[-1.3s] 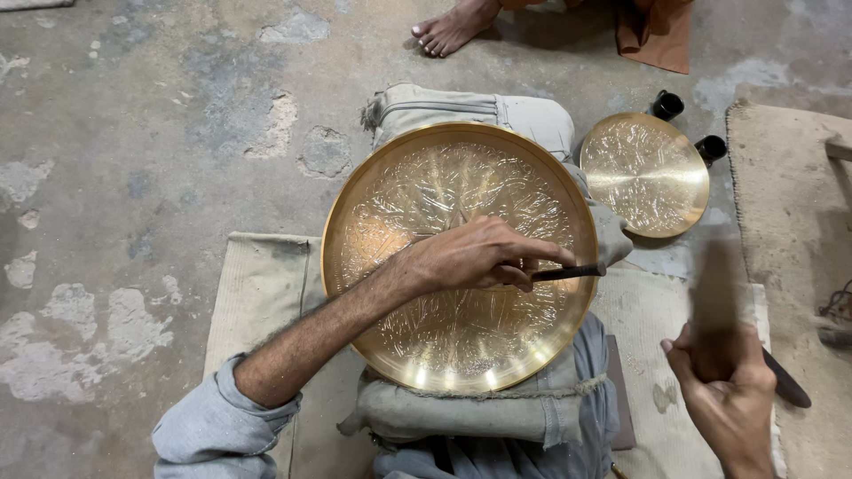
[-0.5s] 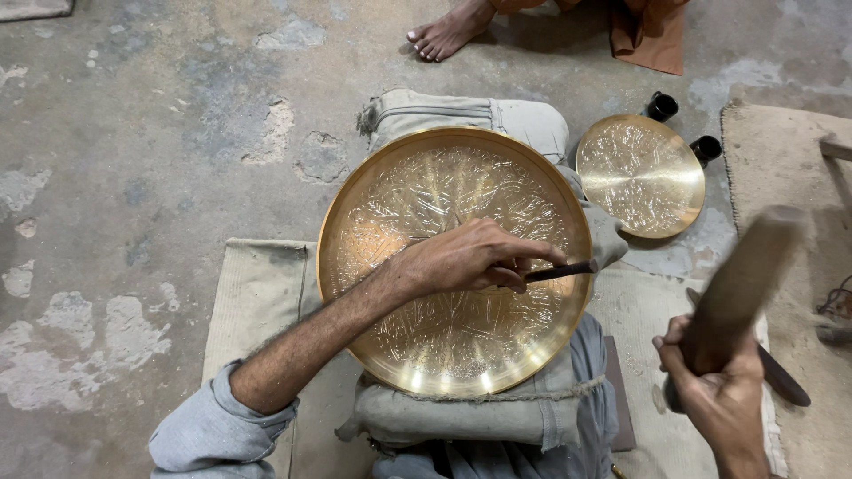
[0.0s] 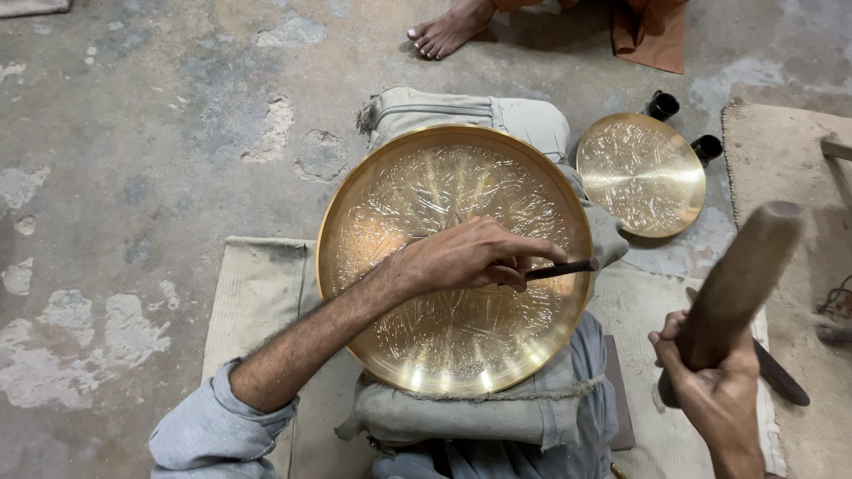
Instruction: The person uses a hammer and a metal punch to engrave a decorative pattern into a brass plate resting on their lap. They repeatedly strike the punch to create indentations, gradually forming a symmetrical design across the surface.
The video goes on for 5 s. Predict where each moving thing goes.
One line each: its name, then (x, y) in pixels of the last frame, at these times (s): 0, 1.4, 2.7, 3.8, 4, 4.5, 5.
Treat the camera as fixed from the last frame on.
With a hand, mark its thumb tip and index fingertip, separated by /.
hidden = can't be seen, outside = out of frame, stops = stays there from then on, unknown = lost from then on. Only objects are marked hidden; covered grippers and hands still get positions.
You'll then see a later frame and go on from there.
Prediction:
wooden stick mallet: (731, 295) (653, 287) (685, 285) (692, 280) (716, 279) (638, 288) (637, 289)
right hand: (662, 339)/(682, 317) (678, 327)/(691, 302) (653, 328)/(682, 301) (648, 329)/(667, 309) (652, 329)/(673, 298) (663, 340)/(680, 290) (664, 329)/(677, 290)

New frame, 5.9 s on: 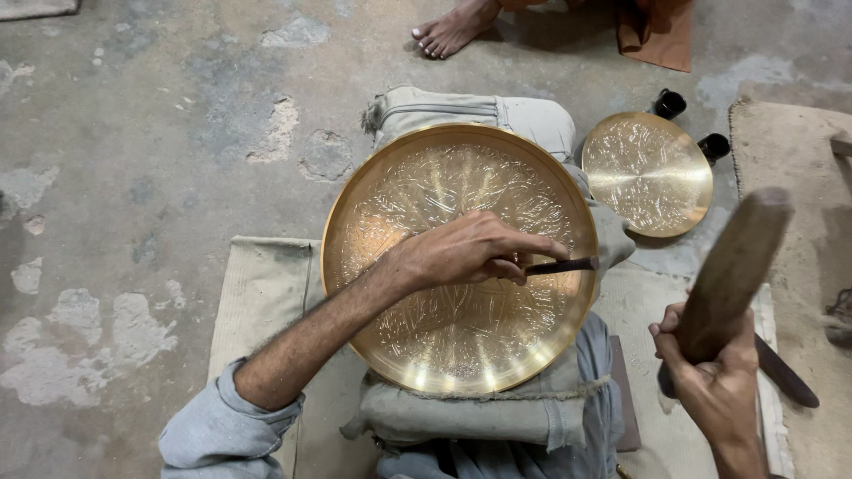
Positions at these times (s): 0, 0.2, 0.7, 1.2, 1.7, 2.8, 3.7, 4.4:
wooden stick mallet: (726, 283) (711, 284) (722, 284) (716, 281) (729, 283) (644, 292) (735, 283) (671, 285)

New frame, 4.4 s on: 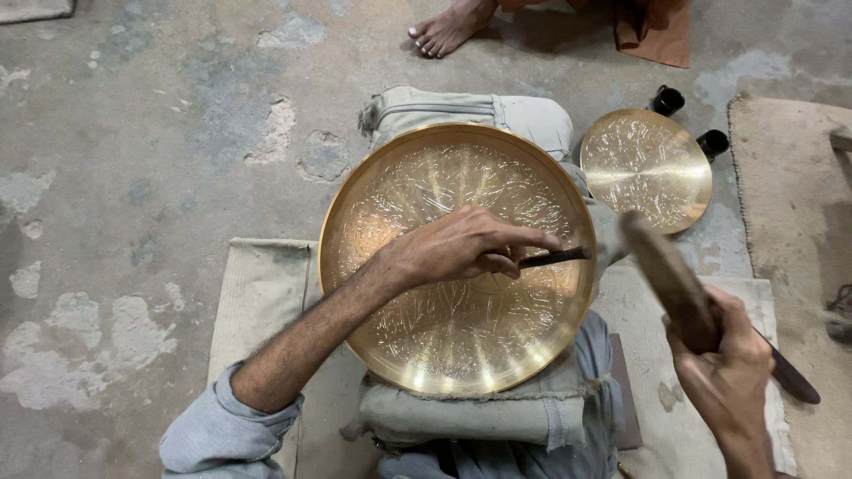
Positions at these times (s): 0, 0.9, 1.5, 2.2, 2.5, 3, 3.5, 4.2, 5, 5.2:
wooden stick mallet: (671, 282) (644, 288) (679, 280) (656, 280) (672, 281) (666, 280) (667, 278) (643, 287) (644, 281) (704, 273)
right hand: (670, 324)/(700, 290) (675, 326)/(685, 292) (667, 318)/(701, 285) (680, 320)/(691, 287) (666, 319)/(698, 283) (669, 318)/(692, 284) (670, 314)/(691, 282) (670, 331)/(680, 291) (672, 325)/(680, 288) (654, 321)/(682, 296)

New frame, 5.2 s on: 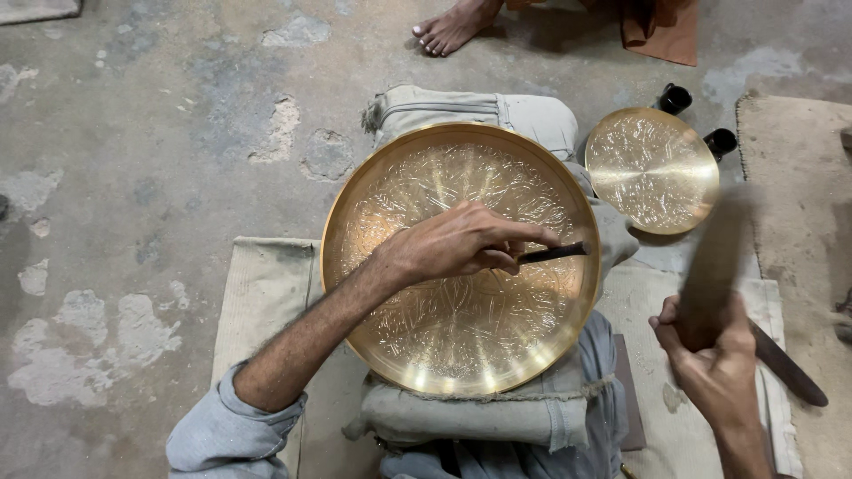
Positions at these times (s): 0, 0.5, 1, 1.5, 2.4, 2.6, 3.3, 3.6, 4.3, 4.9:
wooden stick mallet: (711, 274) (739, 277) (731, 282) (725, 286) (666, 290) (651, 290) (637, 299) (680, 306) (646, 302) (652, 289)
left hand: (512, 265)/(555, 239) (512, 266)/(554, 238) (509, 267)/(552, 241) (511, 269)/(551, 240) (510, 269)/(554, 243) (508, 269)/(550, 244) (508, 270)/(551, 246) (508, 270)/(552, 246) (506, 272)/(549, 249) (500, 262)/(538, 239)
right hand: (660, 322)/(688, 297) (665, 319)/(695, 304) (663, 322)/(690, 305) (661, 325)/(692, 309) (665, 328)/(689, 295) (665, 331)/(680, 299) (658, 343)/(671, 306) (645, 341)/(674, 315) (656, 347)/(674, 314) (638, 345)/(668, 302)

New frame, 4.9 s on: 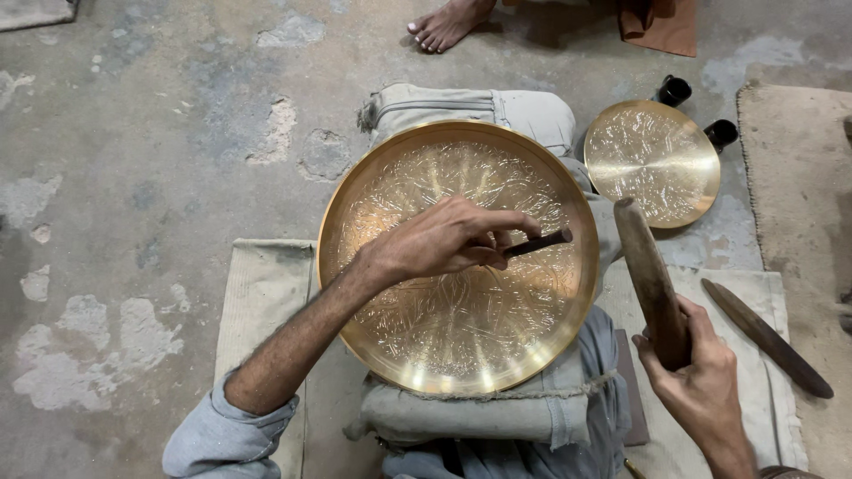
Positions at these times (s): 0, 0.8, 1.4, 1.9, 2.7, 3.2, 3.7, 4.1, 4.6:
wooden stick mallet: (652, 283) (686, 271) (668, 280) (627, 294) (628, 295) (622, 282) (616, 281) (627, 281) (623, 287)
right hand: (639, 340)/(669, 296) (658, 335)/(700, 290) (655, 338)/(696, 292) (653, 340)/(669, 293) (653, 347)/(667, 291) (644, 344)/(666, 302) (635, 339)/(647, 295) (658, 335)/(675, 302) (652, 345)/(656, 300)

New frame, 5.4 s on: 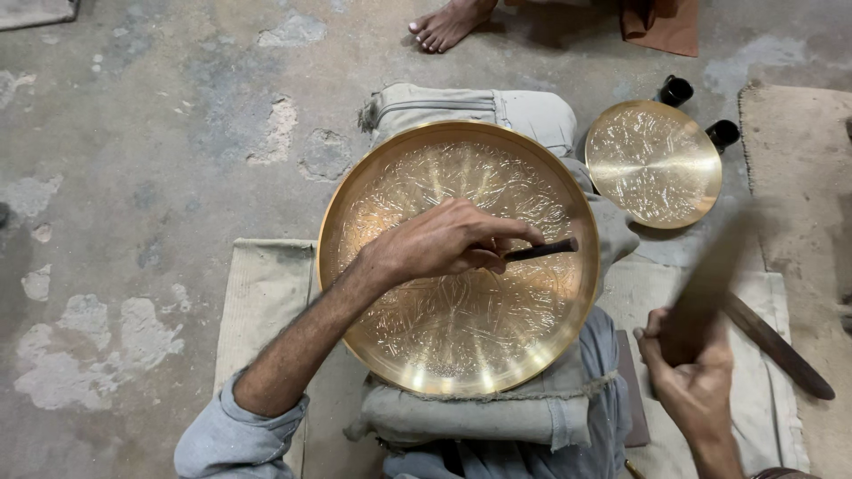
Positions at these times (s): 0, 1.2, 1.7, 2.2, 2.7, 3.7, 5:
wooden stick mallet: (706, 286) (632, 292) (732, 285) (705, 287) (635, 285) (707, 283) (706, 288)
right hand: (653, 332)/(678, 301) (653, 339)/(663, 301) (662, 318)/(694, 306) (649, 325)/(679, 307) (664, 328)/(676, 299) (649, 326)/(669, 305) (650, 325)/(678, 310)

